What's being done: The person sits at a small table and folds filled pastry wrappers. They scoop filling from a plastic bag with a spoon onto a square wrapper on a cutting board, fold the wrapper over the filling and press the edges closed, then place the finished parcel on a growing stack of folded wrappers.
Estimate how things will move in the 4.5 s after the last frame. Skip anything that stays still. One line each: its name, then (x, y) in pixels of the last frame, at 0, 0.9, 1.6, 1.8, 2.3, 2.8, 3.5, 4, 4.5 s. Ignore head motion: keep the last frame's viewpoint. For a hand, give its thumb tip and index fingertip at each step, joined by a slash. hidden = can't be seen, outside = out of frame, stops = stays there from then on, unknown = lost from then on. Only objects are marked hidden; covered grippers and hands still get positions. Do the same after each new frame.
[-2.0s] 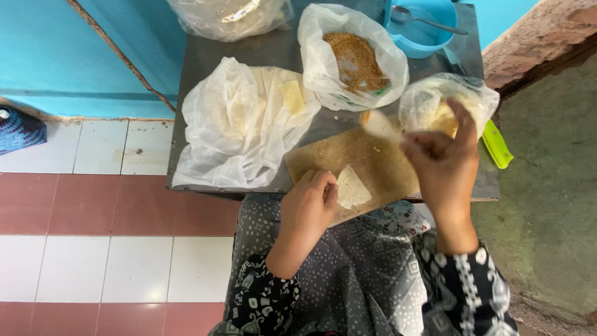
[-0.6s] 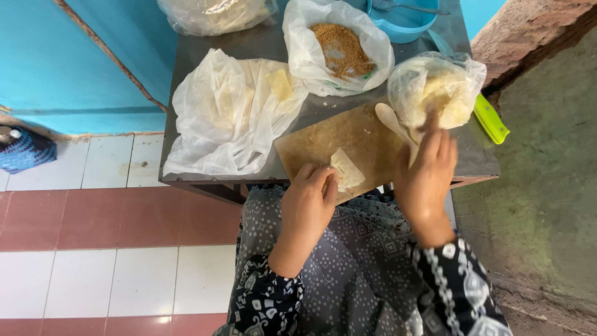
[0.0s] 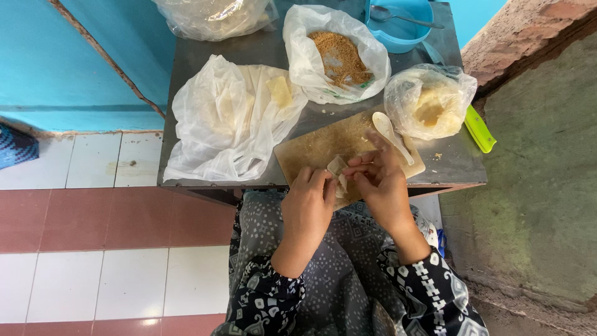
thin pastry wrapper: (338, 174) (338, 171) (334, 171) (333, 169) (333, 167) (332, 171) (336, 171) (333, 171) (332, 160)
left hand: (334, 180)/(328, 179) (334, 182)/(329, 178) (332, 185)/(332, 179) (329, 193)/(326, 184) (329, 178)/(325, 174) (327, 191)/(323, 180) (326, 188)/(324, 180) (327, 193)/(323, 164) (312, 161)/(302, 128)
right hand: (359, 176)/(375, 134) (350, 178)/(366, 142) (342, 189)/(340, 163) (351, 202)/(334, 179) (339, 178)/(354, 148) (339, 187)/(342, 161) (339, 184)/(345, 158) (336, 194)/(342, 166) (345, 177)/(346, 149)

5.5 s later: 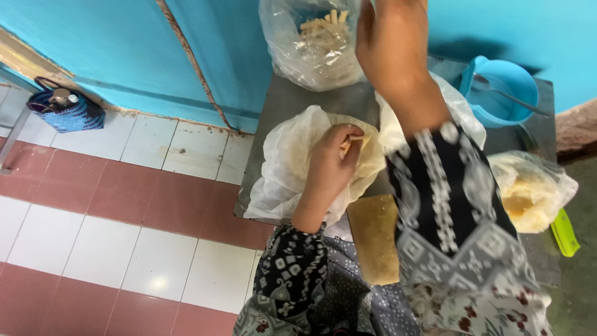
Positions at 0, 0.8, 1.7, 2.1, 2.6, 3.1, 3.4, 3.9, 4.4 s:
thin pastry wrapper: (353, 142) (395, 216) (408, 215) (392, 227) (398, 223) (387, 225) (393, 222) (394, 218) (403, 224)
left hand: (359, 143)/(359, 134) (382, 203)/(384, 210) (334, 163)/(330, 135) (370, 216)/(365, 203) (383, 228)/(376, 217) (375, 230)/(364, 222) (377, 230)/(369, 227) (382, 219)/(375, 217) (383, 218)/(379, 207)
right hand: (372, 23)/outside (413, 230)/(429, 206) (406, 232)/(413, 205) (429, 227)/(448, 207) (480, 211)/(489, 199) (400, 229)/(383, 202) (410, 220)/(398, 193) (407, 219)/(419, 188) (452, 223)/(487, 195)

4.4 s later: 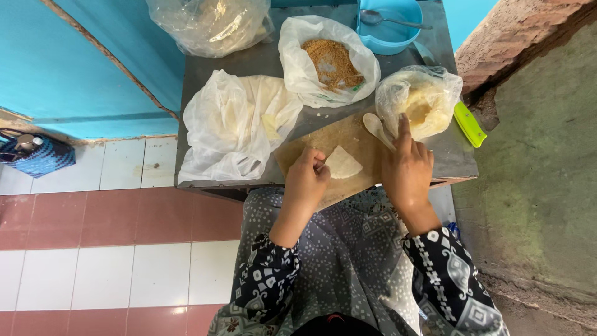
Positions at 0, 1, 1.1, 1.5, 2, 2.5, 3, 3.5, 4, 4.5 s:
white plastic spoon: (379, 131) (333, 61) (337, 64) (361, 138) (355, 167) (361, 166) (383, 129) stops
left hand: (327, 165)/(321, 156) (329, 177)/(327, 167) (329, 176)/(327, 166) (325, 174)/(322, 161) (331, 168)/(327, 154) (342, 168)/(337, 154) (338, 173)/(337, 159) (336, 173)/(334, 167) (337, 175)/(336, 170) (339, 183)/(337, 170)
right hand: (388, 152)/(405, 115) (353, 68)/(360, 22) (354, 75)/(371, 31) (380, 153)/(403, 115) (379, 193)/(350, 162) (393, 180)/(368, 146) (362, 165)/(371, 138) (348, 165)/(359, 128) (350, 181)/(345, 153) (351, 173)/(356, 152)

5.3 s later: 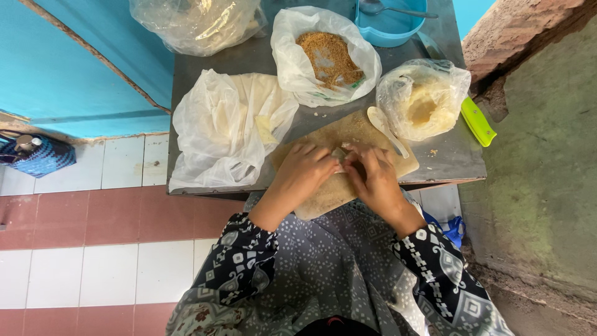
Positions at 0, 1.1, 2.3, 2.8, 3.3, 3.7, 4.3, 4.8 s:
thin pastry wrapper: (340, 159) (335, 154) (332, 147) (261, 53) hidden hidden hidden hidden
thin pastry wrapper: (265, 129) (265, 129) hidden (269, 123) (255, 120) (324, 144) (345, 172) (340, 173)
left hand: (337, 170)/(331, 166) (329, 157)/(322, 158) (298, 136)/(283, 107) (277, 130)/(266, 122) (259, 121)/(248, 115) (314, 136)/(315, 125) (341, 172)/(338, 152) (335, 175)/(318, 153)
right hand: (347, 167)/(350, 143) (343, 159)/(347, 132) (337, 155)/(335, 124) (273, 57)/(260, 14) unknown

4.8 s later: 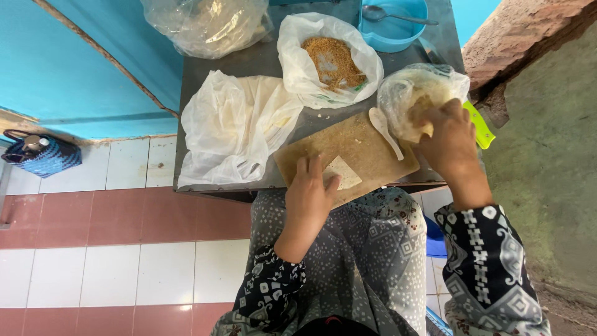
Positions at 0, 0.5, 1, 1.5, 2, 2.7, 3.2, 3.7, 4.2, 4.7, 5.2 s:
white plastic spoon: (384, 130) (384, 130) (384, 130) (384, 130) (384, 130) (384, 130) (384, 130) (384, 130) (384, 125) (355, 76) (346, 63)
white plastic bag of wrappers: (236, 126) (236, 126) (236, 126) (235, 117) (243, 107) (244, 112) (239, 116) (238, 127) stops
left hand: (337, 176)/(320, 154) (326, 178)/(319, 172) (328, 177)/(323, 171) (243, 153)/(236, 141) (216, 54)/(203, 38) (234, 69)/(233, 68) (242, 91)/(229, 111) (227, 181)/(217, 177) (334, 177)/(326, 175) (341, 181)/(339, 168) (333, 178)/(331, 152)
right hand: (428, 137)/(421, 121) (362, 177)/(344, 152) (377, 178)/(352, 153) (378, 163)/(366, 135) (371, 162)/(362, 124) (400, 156)/(402, 127) (396, 150)/(400, 120) (417, 143)/(417, 120) (393, 151)/(414, 117) (375, 80)/(387, 44) (369, 66)/(392, 38)

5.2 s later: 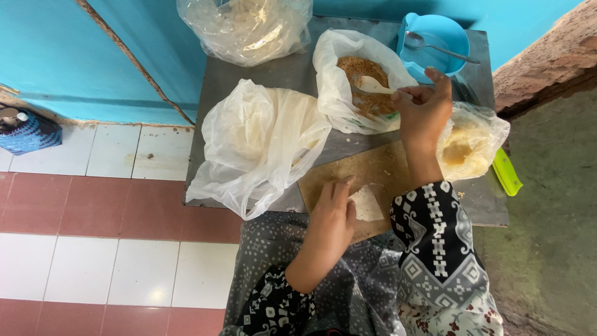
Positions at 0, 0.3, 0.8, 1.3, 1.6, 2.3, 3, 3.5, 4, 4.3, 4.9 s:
white plastic spoon: (377, 87) (399, 116) (378, 210) (372, 209) (402, 177) stops
left hand: (350, 204)/(352, 178) (343, 199)/(339, 176) (342, 200)/(338, 175) (345, 201)/(338, 169) (344, 198)/(342, 173) (351, 203)/(351, 196) (350, 205)/(350, 193) (348, 215)/(347, 205) (353, 204)/(350, 198) (352, 201)/(349, 194) (352, 196)/(346, 191)
right hand: (397, 93)/(425, 69) (429, 131)/(456, 113) (401, 222)/(428, 195) (389, 246)/(388, 229) (419, 190)/(449, 170) (375, 199)/(395, 167) (365, 207)/(376, 175) (363, 217)/(364, 197) (362, 206)/(388, 182) (360, 202)/(381, 174) (358, 200)/(379, 171)

